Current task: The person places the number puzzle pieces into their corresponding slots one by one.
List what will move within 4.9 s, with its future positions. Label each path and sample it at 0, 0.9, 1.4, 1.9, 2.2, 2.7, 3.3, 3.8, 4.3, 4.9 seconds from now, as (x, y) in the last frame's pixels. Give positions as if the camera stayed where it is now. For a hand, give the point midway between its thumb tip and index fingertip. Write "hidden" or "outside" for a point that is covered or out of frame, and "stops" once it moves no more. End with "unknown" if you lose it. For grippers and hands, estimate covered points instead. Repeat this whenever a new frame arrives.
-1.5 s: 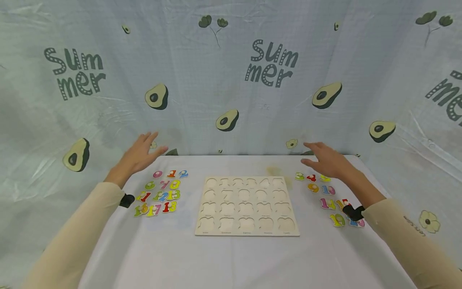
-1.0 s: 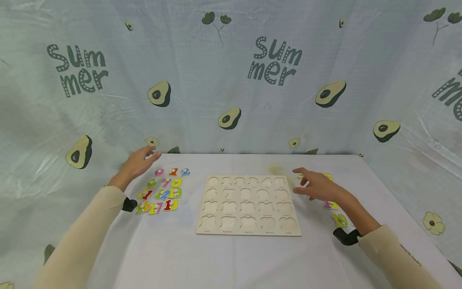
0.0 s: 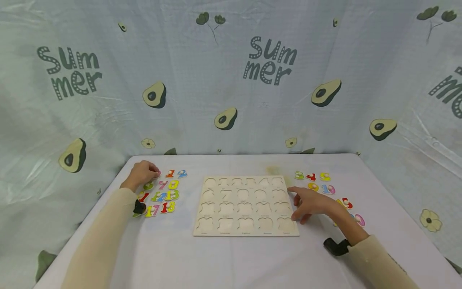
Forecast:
pink number 0 puzzle piece: (157, 173) (158, 169) (169, 168) (184, 168) (192, 171) (201, 170) (208, 177) (212, 182) stops
left hand: (156, 173) (156, 168) (167, 167) (181, 169) (190, 170) (199, 170) (205, 176) (209, 180) stops

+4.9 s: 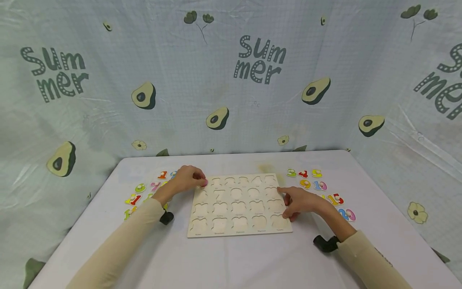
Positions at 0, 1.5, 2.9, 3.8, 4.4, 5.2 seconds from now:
red number 1 puzzle piece: (162, 175) (163, 175) (175, 169) (194, 170) (207, 173) (214, 183)
left hand: (202, 181) (162, 172) (173, 167) (191, 167) (205, 171) (212, 179)

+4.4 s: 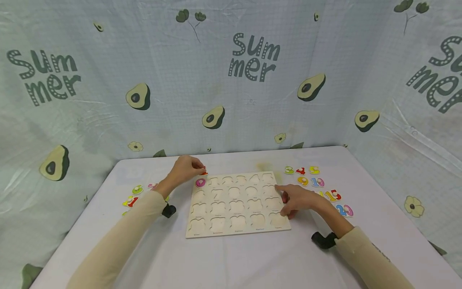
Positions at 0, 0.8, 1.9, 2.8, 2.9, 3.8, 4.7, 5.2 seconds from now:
red number 1 puzzle piece: (204, 173) (211, 183) stops
left hand: (202, 171) (209, 179) (213, 182) (214, 182) (214, 180) (177, 166) (170, 175) (170, 172)

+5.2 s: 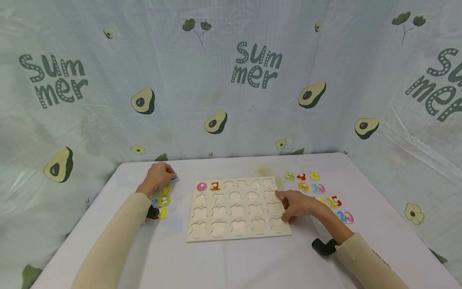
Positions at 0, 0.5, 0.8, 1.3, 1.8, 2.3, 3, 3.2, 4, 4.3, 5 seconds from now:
blue number 2 puzzle piece: (175, 178) (180, 174) (185, 171) (191, 170) (201, 171) (213, 171) (225, 179) (228, 181) (231, 185) stops
left hand: (172, 176) (177, 172) (182, 170) (187, 168) (198, 169) (209, 171) (223, 178) (225, 180) (228, 183) stops

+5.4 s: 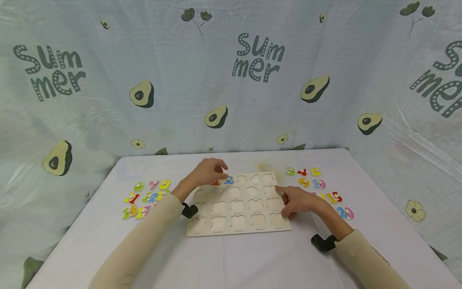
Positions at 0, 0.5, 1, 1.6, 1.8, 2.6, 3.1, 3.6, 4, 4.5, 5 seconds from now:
left hand: (224, 174) (200, 181) (192, 198) (194, 208) stops
right hand: (275, 202) (275, 202) (275, 202) (275, 202) (275, 202) (277, 189) (280, 165) (283, 163) (286, 170) (286, 171) (280, 167)

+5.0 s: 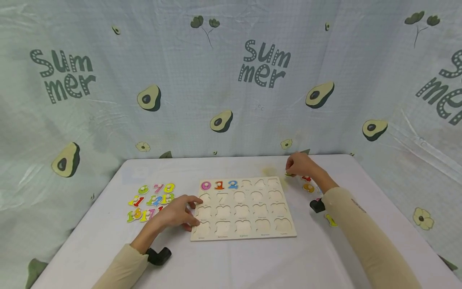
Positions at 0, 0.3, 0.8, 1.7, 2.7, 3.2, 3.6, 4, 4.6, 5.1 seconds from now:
green number 3 puzzle piece: (288, 175) (277, 173) (260, 176) (246, 185) stops
right hand: (285, 172) (274, 172) (256, 175) (243, 182) (242, 183) (242, 183) (245, 178) (267, 166) (295, 170) (300, 175)

